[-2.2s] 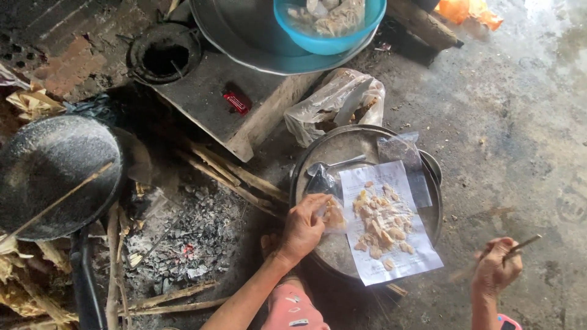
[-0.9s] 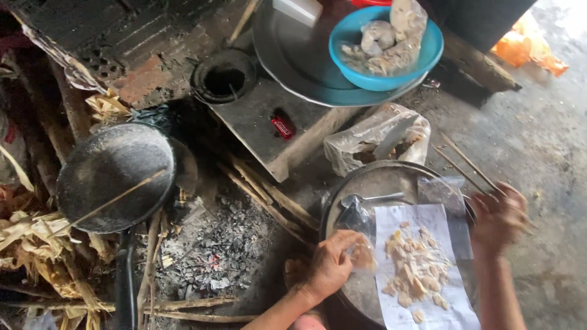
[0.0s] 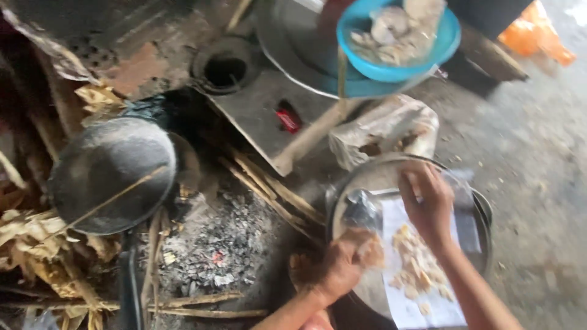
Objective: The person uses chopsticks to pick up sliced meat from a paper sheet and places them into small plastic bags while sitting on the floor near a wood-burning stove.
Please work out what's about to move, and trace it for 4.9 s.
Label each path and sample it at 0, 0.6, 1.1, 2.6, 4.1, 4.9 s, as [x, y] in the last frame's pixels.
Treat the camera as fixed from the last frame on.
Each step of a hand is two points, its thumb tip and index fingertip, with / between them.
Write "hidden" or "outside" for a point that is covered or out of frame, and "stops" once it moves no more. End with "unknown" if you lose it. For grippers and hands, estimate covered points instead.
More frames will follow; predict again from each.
white paper sheet: [422, 270] [422, 270] [439, 271] [425, 238] [421, 259] [422, 260]
small clear bag of tan slices: [371, 252] [380, 251] [398, 256] [388, 251] [384, 250] [380, 252]
pile of pale meat slices: [417, 266] [417, 266] [417, 266] [436, 249] hidden hidden
left hand: [377, 254]/[376, 239] [366, 246]/[369, 235] [381, 246]/[392, 230] [373, 248]/[380, 227] [365, 249]/[376, 252] [361, 251]/[377, 245]
right hand: [403, 181]/[402, 172] [401, 264]/[398, 261] [422, 267]/[421, 271] [475, 269]/[473, 269] [467, 266]/[463, 252] [471, 269]/[464, 260]

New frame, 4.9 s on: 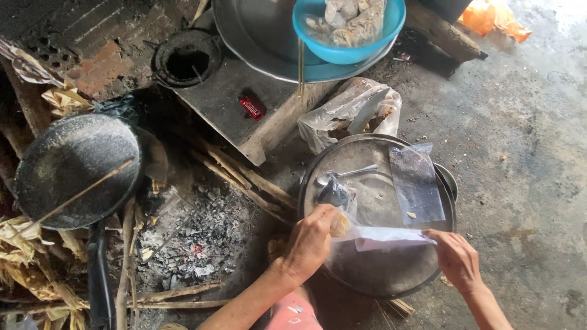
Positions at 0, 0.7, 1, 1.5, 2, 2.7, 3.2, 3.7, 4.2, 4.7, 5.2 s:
white paper sheet: [393, 238] [505, 265] [506, 281] [471, 271] [464, 254] [452, 241] [442, 235] [430, 225] [427, 229] [469, 226] [414, 215]
small clear bag of tan slices: [340, 225] [365, 232] [391, 241] [394, 248] [391, 245] hidden hidden [384, 244] [372, 236] [359, 228] [362, 235]
pile of pale meat slices: hidden [437, 238] [434, 254] hidden hidden hidden hidden hidden hidden hidden hidden
left hand: [323, 226]/[338, 220] [350, 235]/[369, 218] [374, 237]/[394, 222] [383, 244]/[407, 231] [399, 242]/[408, 226] [385, 237]/[389, 230] [382, 232]/[390, 223] [376, 230]/[385, 222] [377, 225]/[381, 221] [344, 227]/[359, 210] [343, 233]/[360, 220]
right hand: [434, 240]/[427, 233] [580, 298]/[583, 294] [585, 310]/[586, 304] [534, 293]/[524, 292] [537, 273]/[516, 258] [510, 262]/[497, 240] [496, 246]/[479, 233] [472, 229]/[461, 213] [477, 238]/[471, 220] [511, 247]/[513, 258] [430, 240]/[445, 228]

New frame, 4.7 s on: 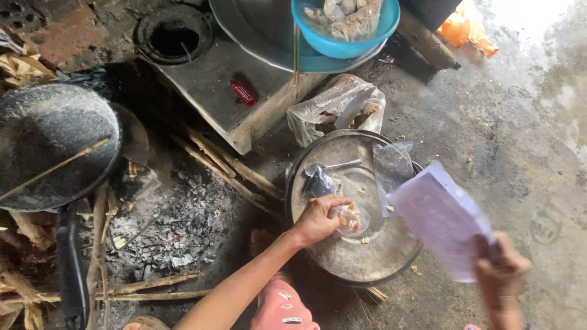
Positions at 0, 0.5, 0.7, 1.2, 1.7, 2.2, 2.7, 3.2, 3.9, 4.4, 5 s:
white paper sheet: [442, 220] [393, 209] [399, 212] [381, 206] [374, 206] [393, 231] stops
small clear bag of tan slices: [349, 220] [354, 226] [354, 227] [342, 220] [316, 195] [323, 200] [360, 234] [376, 228] [364, 228] [341, 214] [337, 222]
left hand: [335, 219]/[350, 202] [335, 225]/[352, 212] [335, 227]/[351, 212] [331, 218]/[347, 196] [296, 199]/[319, 171] [303, 203]/[324, 176] [352, 231]/[374, 218] [376, 227]/[391, 206] [379, 242]/[378, 212] [329, 183]/[325, 176] [328, 195]/[320, 198]
right hand: [482, 238]/[483, 248] [412, 232]/[423, 222] [424, 236]/[423, 232] [392, 238]/[407, 237] [378, 246]/[381, 237] [367, 282]/[365, 269] [385, 236]/[381, 238] [395, 251]/[394, 250] [367, 235]/[370, 233] [397, 246]/[379, 212] [359, 252]/[356, 231]

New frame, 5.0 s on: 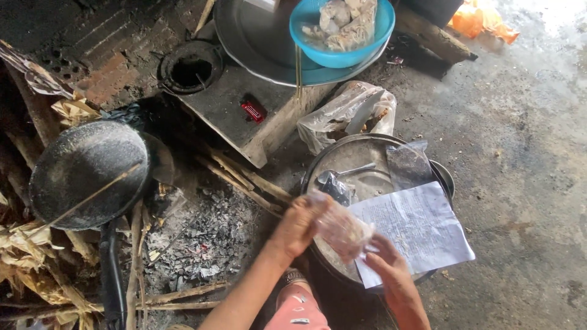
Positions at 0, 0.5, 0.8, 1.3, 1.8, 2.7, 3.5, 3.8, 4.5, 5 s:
small clear bag of tan slices: [341, 228] [359, 237] [346, 230] [348, 238] [347, 241] [336, 236] [325, 233] [331, 232] stops
small clear bag of black rubber bands: [336, 189] [336, 189] [336, 189] [336, 189] [328, 191] [335, 181] [343, 198] [345, 197] [347, 198] [348, 193]
left hand: [326, 201]/[321, 205] [356, 240]/[362, 230] [351, 246]/[347, 210] [354, 242]/[353, 241] [351, 245]/[352, 243] [335, 228]/[341, 232] [331, 196]/[337, 209] [328, 196]/[333, 206] [332, 197]/[335, 205] [327, 193]/[331, 201]
right hand: [366, 258]/[366, 236] [347, 247]/[352, 228] [353, 241]/[358, 224] [368, 224]/[371, 212] [349, 190]/[354, 191] [354, 186]/[355, 184] [364, 200]/[365, 194] [376, 211]/[374, 198] [374, 201]/[376, 197] [385, 212]/[387, 209]

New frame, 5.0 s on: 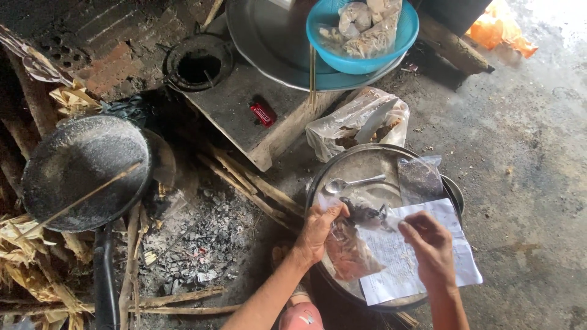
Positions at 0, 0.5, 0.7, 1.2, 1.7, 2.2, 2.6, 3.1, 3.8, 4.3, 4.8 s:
small clear bag of tan slices: [349, 249] [345, 249] [338, 246] [349, 266] [356, 262] [352, 264] [351, 260] [350, 260] [332, 241] [355, 263] [361, 275]
small clear bag of black rubber bands: [370, 214] [374, 218] [395, 219] [395, 231] [388, 228] [386, 232] [384, 227] [383, 231] [376, 223] [387, 230] [380, 227]
left hand: [342, 207]/[345, 216] [348, 212]/[352, 224] [337, 209]/[341, 223] [368, 221]/[374, 224] [384, 233]/[387, 200] [378, 225]/[376, 223] [373, 218]/[371, 217] [375, 224]/[377, 223] [380, 228]/[381, 230] [379, 222]/[379, 218] [382, 231]/[381, 228]
right hand: [402, 230]/[404, 228] [404, 234]/[401, 225] [427, 229]/[423, 225] [420, 241]/[418, 231] [399, 247]/[398, 240] [422, 240]/[408, 231] [410, 247]/[412, 239] [401, 242]/[392, 229] [397, 245]/[402, 248] [408, 249]/[410, 245] [381, 243]/[387, 248]

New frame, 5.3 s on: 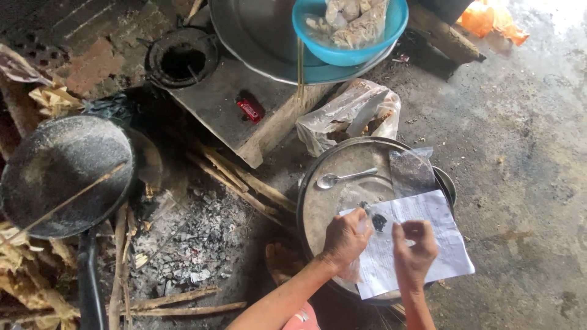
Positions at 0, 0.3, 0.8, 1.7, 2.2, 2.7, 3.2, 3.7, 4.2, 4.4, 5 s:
small clear bag of tan slices: [351, 270] [351, 273] [329, 247] [359, 249] [347, 249] [351, 251] [349, 251] [357, 271] [358, 276] [361, 278] [356, 276]
small clear bag of black rubber bands: [375, 220] [345, 211] [359, 202] [366, 196] [375, 198] stops
small black rubber band: hidden hidden hidden hidden hidden [376, 215] [378, 214] [393, 230] [395, 231] [393, 231] [390, 233]
left hand: [367, 227]/[366, 225] [373, 229]/[374, 224] [374, 225]/[374, 227] [385, 203]/[381, 200] [362, 205]/[362, 204] [364, 204]/[365, 203] [361, 204]/[361, 203] [386, 232]/[386, 225] [385, 233]/[386, 230] [384, 233]/[385, 229] [379, 234]/[384, 230]
right hand: [394, 226]/[403, 228] [376, 229]/[370, 217] [375, 223]/[372, 207] [397, 205]/[406, 197] [391, 212]/[396, 211] [400, 222]/[402, 228] [380, 219]/[381, 218] [395, 238]/[393, 231] [395, 238]/[393, 234] [392, 239]/[392, 233] [387, 235]/[392, 223]

